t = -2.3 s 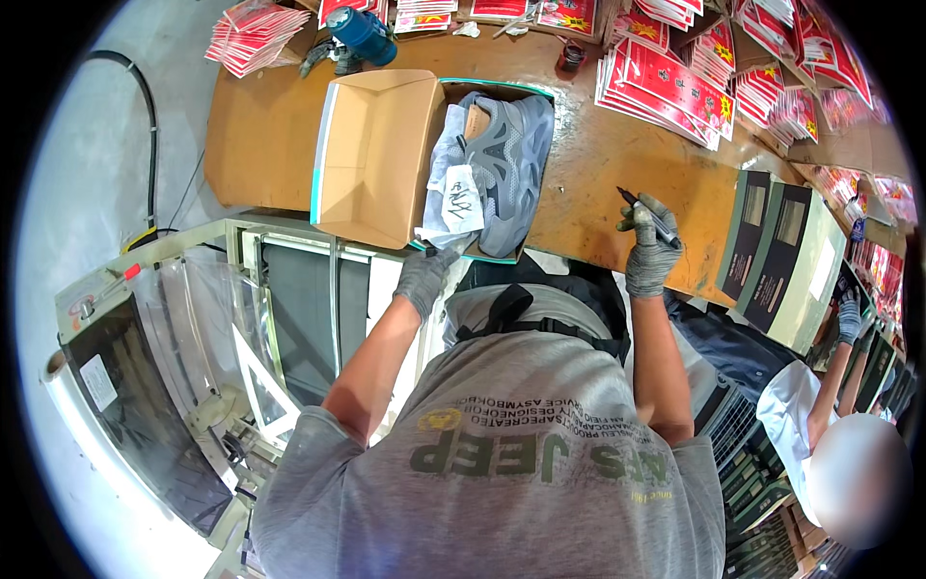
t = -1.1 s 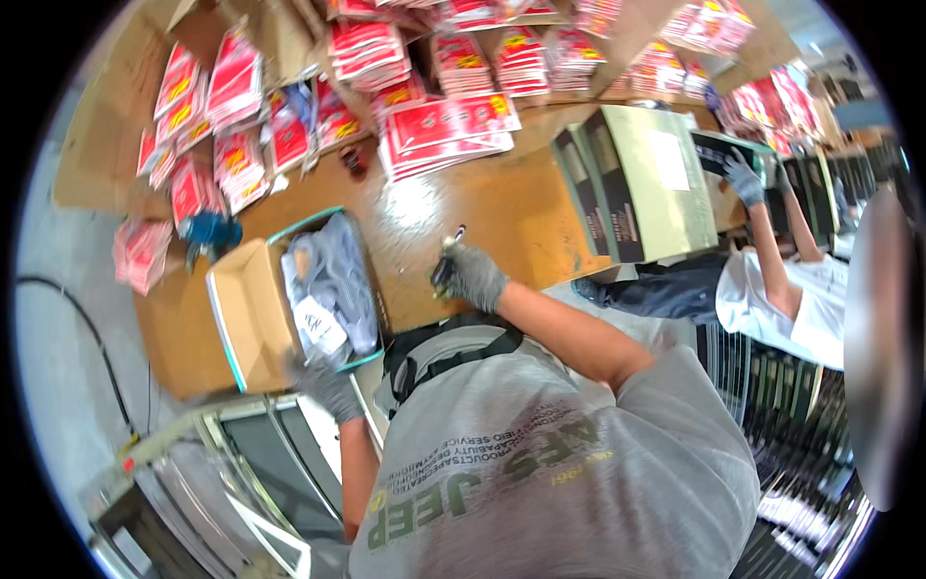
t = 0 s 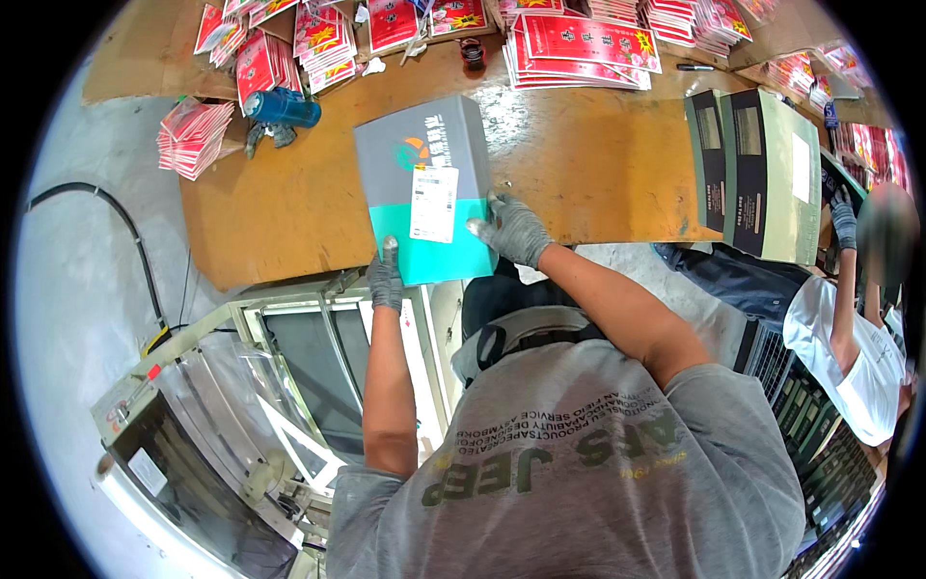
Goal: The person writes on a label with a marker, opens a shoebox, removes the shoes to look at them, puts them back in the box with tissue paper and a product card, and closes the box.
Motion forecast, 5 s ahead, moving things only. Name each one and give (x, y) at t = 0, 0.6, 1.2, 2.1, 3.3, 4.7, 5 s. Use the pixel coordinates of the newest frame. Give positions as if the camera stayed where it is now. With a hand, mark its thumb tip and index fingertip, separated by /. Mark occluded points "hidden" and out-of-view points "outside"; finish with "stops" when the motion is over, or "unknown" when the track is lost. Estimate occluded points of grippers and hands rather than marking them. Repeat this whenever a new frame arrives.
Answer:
grey and teal shoebox: (427, 191) (436, 184) (493, 192) (699, 447) (863, 421) (892, 310) (885, 328)
left hand: (397, 235)/(385, 239) (389, 242)/(402, 231) (427, 249)/(441, 204) (666, 424)/(664, 407) (695, 326)/(692, 317) (718, 396)/(712, 395) (668, 404)/(661, 401)
right hand: (473, 224)/(495, 205) (461, 199)/(481, 178) (542, 224)/(567, 156) (686, 492)/(698, 455) (848, 424)/(849, 408) (874, 309)/(871, 306) (842, 342)/(841, 337)

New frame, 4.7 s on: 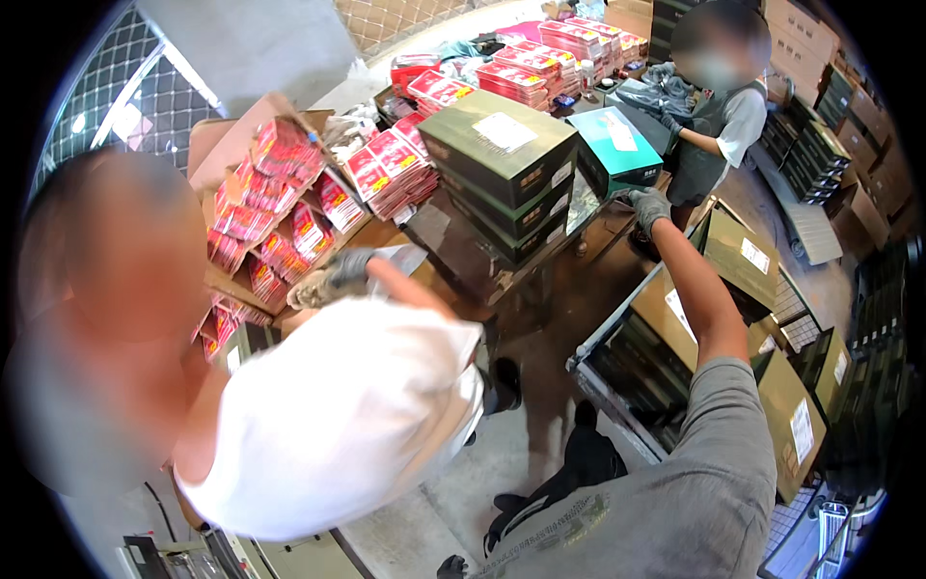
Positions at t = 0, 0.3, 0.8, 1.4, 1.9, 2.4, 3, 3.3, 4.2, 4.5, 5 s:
grey and teal shoebox: (615, 148) (611, 188) hidden hidden hidden hidden hidden hidden hidden hidden hidden
olive green shoebox: (247, 382) (247, 382) (247, 382) (253, 379) (226, 431) (232, 457) (232, 451) (228, 451) stops
left hand: (461, 545)/(465, 545) (459, 570)/(458, 569) (359, 551)/(361, 553) (319, 566)/(324, 567) (233, 499)/(238, 499) (230, 478)/(230, 477) (226, 467)/(229, 470) (221, 421)/(215, 419) (223, 463)/(237, 463) (231, 483)/(242, 477) (231, 475)/(240, 474)
right hand: (624, 195)/(632, 197) (601, 323)/(603, 318) (440, 500)/(452, 491) (273, 388)/(279, 384) (247, 462)/(258, 453) (235, 439)/(245, 430) (243, 448)/(255, 437) (246, 468)/(257, 461) (246, 469)/(253, 460) (245, 469)/(246, 453) (245, 465)/(251, 449)

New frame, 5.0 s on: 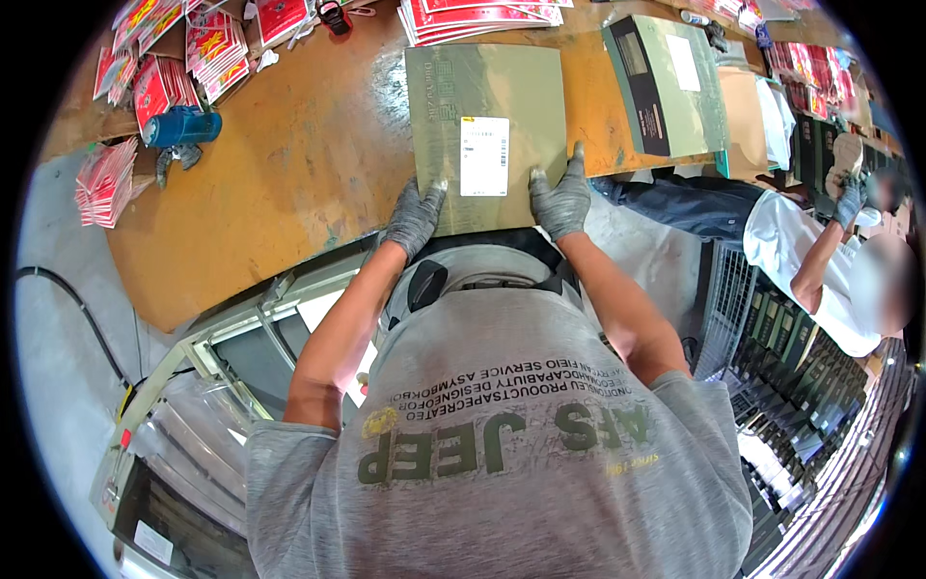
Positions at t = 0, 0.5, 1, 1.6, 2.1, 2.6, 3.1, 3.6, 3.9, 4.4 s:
olive green shoebox: (486, 138) (475, 136) (478, 129) (419, 151) (402, 144) (400, 154) (429, 154) (391, 141) (395, 146) (406, 152)
white tissue paper: hidden hidden hidden hidden hidden hidden hidden (429, 139) (429, 139) (404, 134)
left hand: (440, 181)/(430, 176) (431, 174)/(414, 183) (399, 191)/(396, 172) (334, 160)/(333, 92) (329, 187)/(326, 110) (331, 218)/(324, 130) (392, 257)/(366, 145) (196, 150)/(195, 137) (214, 211)/(209, 212) (395, 177)/(385, 170)
right hand: (537, 170)/(577, 146) (548, 169)/(536, 157) (568, 152)/(538, 125) (586, 95)/(535, 119) (554, 101)/(512, 119) (554, 101)/(508, 126) (572, 103)/(525, 111) (527, 117)/(508, 116) (511, 150)/(515, 134) (366, 435)/(296, 350)

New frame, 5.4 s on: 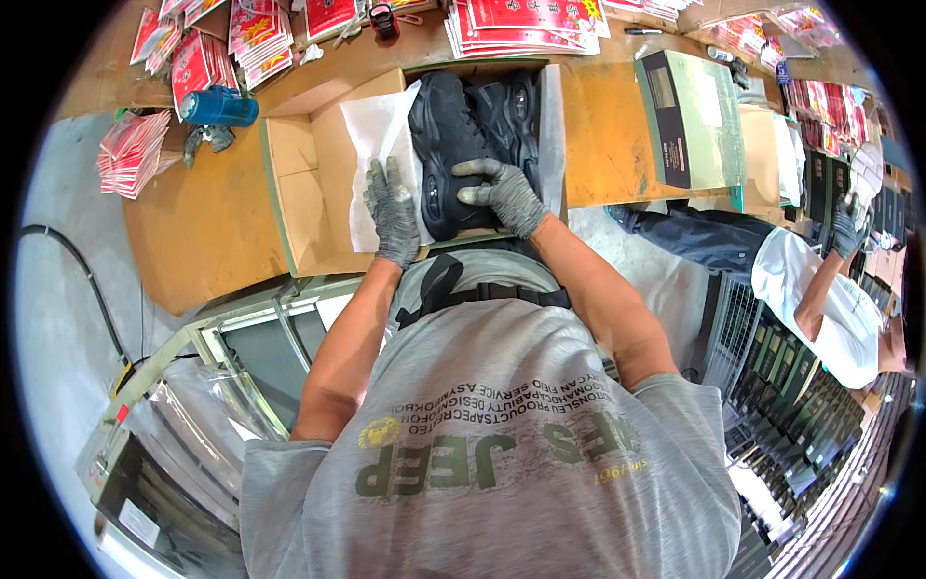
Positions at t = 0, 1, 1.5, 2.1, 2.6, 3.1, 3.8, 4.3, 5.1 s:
black sneaker: (449, 152) (599, 117) (609, 123) (609, 123) (609, 123) (609, 123) hidden hidden (578, 142)
black sneaker with hang tag: (514, 127) (514, 127) (504, 145) (535, 111) (478, 131) (501, 130) (660, 75) (703, 100) (474, 180)
white tissue paper: (382, 159) (380, 161) (381, 162) (377, 167) (403, 178) stops
left hand: (407, 187)/(389, 157) (416, 196)/(377, 162) (425, 196)/(381, 162) (332, 197)/(318, 193) (442, 146)/(427, 115) (464, 139)/(445, 112) (635, 143)/(589, 37) (680, 166)/(637, 26) (432, 206)/(451, 174)
right hand: (465, 198)/(456, 178) (580, 159)/(578, 149) (508, 125)/(495, 123) (568, 150)/(585, 142) (574, 179)/(585, 151) (588, 170)/(591, 137) (688, 172)/(642, 108) (727, 194)/(698, 108) (591, 180)/(602, 176)

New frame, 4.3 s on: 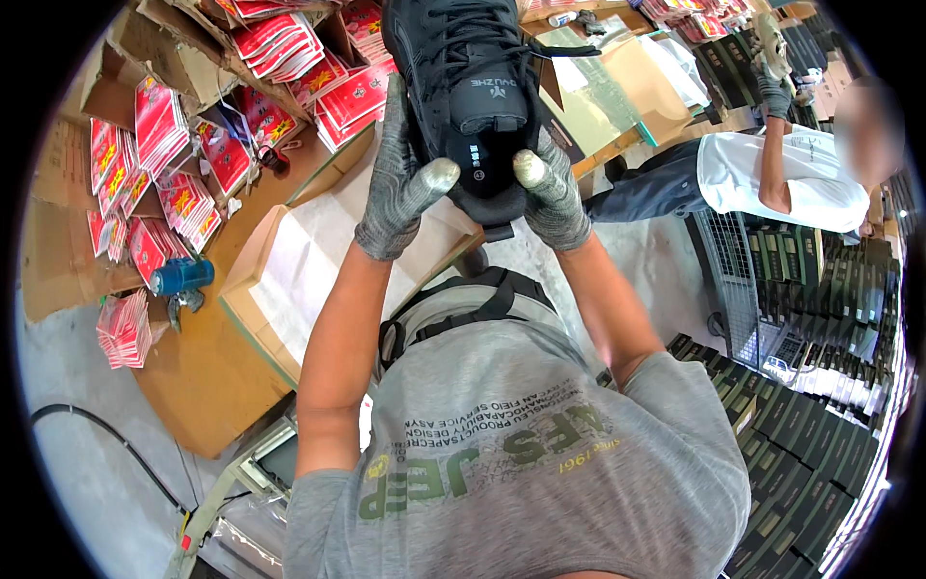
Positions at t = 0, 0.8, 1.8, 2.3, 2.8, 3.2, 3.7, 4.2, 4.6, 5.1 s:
black sneaker: hidden (477, 177) (476, 170) (470, 168) (453, 165) (463, 167) (466, 169) (479, 154) (474, 84) (493, 77)
black sneaker with hang tag: (466, 94) (380, 256) (380, 271) (384, 264) (373, 263) (372, 265) (363, 261) (383, 213) (405, 113) (417, 72)
left hand: (460, 166)/(400, 73) (351, 295)/(362, 262) (362, 310)/(366, 280) (357, 300)/(370, 270) (349, 300)/(361, 271) (358, 300)/(366, 274) (382, 279)/(387, 256) (371, 259)/(377, 221) (387, 188)/(337, 130) (397, 184)/(328, 109)
right hand: (527, 153)/(493, 97) (500, 203)/(510, 194) (497, 181)/(499, 179) (479, 162)/(485, 168) (468, 160)/(475, 173) (500, 169)/(506, 158) (503, 177)/(504, 174) (518, 170)/(488, 141) (538, 138)/(506, 69) (553, 141)/(540, 38)

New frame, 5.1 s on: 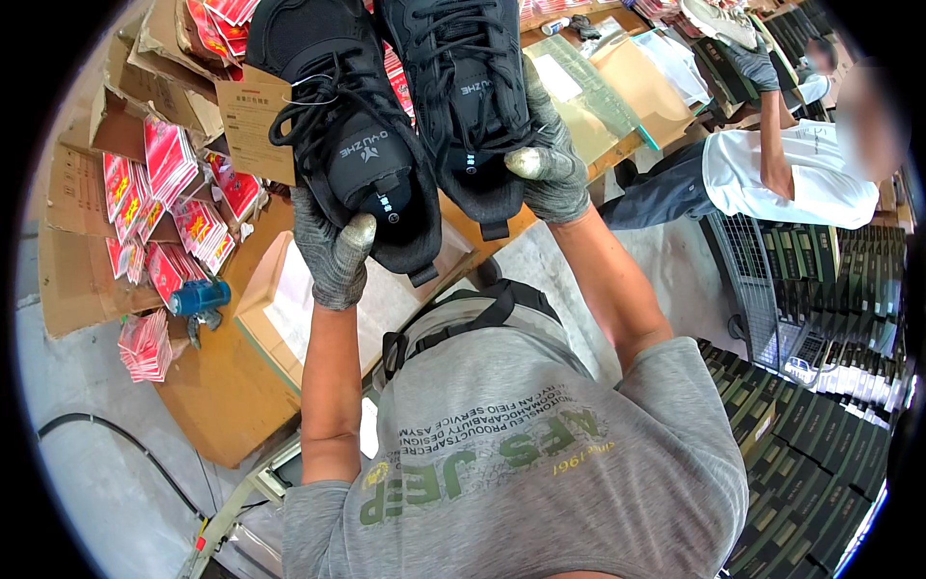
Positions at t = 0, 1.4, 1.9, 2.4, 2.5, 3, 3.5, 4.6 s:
black sneaker: (466, 101) (451, 150) (467, 157) (383, 199) (393, 210) (411, 251) (396, 237) (405, 235)
black sneaker with hang tag: (350, 130) (346, 222) (355, 300) (355, 300) (355, 300) hidden hidden hidden
white tissue paper: (311, 304) (311, 304) (312, 315) (353, 276) (350, 266) (362, 284) (367, 276) (379, 274)
left hand: (369, 220)/(312, 149) (399, 248)/(346, 243) (347, 311)/(308, 355) (426, 296)/(426, 276) (403, 311)/(397, 293) (398, 322)/(367, 307) (382, 283)/(333, 272) (187, 130)/(154, 138)
right hand: (516, 164)/(505, 58) (514, 179)/(475, 130) (520, 172)/(496, 131) (357, 201)/(349, 178) (339, 219)/(356, 201) (392, 239)/(381, 200) (410, 269)/(393, 222) (431, 251)/(442, 210)

